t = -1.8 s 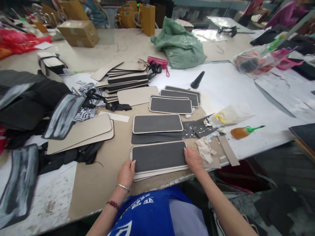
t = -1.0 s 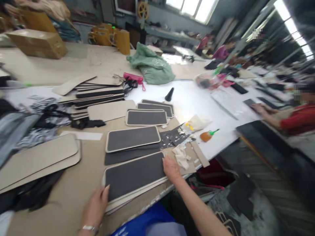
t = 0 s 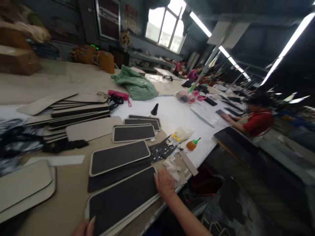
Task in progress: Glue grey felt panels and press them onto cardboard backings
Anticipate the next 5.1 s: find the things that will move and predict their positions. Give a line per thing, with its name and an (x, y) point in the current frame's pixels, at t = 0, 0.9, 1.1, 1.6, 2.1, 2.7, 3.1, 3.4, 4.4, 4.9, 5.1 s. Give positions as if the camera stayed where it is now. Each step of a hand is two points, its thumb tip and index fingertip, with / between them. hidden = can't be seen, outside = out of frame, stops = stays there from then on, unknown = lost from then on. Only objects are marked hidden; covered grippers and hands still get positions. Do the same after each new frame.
grey felt sheet with glued back: (123, 199) (129, 195) (129, 193) (128, 195) (129, 194) stops
left hand: (99, 207)/(99, 211) (92, 220)/(90, 233) (92, 220)/(89, 235) (92, 220)/(88, 235) (92, 219)/outside (92, 220)/(88, 235) (90, 221)/(89, 234) (90, 221)/(88, 235) (91, 222)/outside (90, 222)/outside (93, 221)/(90, 222)
right hand: (156, 174)/(157, 175) (130, 201)/(128, 183) (135, 195)/(133, 180) (154, 174)/(156, 174) stops

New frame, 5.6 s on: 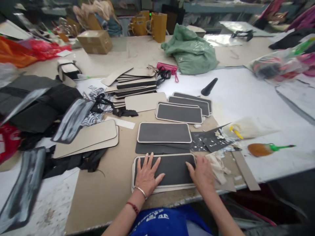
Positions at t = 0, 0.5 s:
right hand: (186, 162)/(191, 156) (175, 165)/(179, 150)

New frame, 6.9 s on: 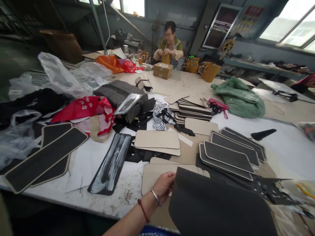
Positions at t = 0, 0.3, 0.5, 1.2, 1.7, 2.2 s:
grey felt sheet with glued back: (219, 206) (188, 199) (178, 189) (173, 179) stops
left hand: (180, 175)/(180, 177) (157, 176)/(152, 175) (150, 175)/(143, 174) (149, 171)/(143, 171) (147, 171)/(144, 170) (149, 172)/(144, 174)

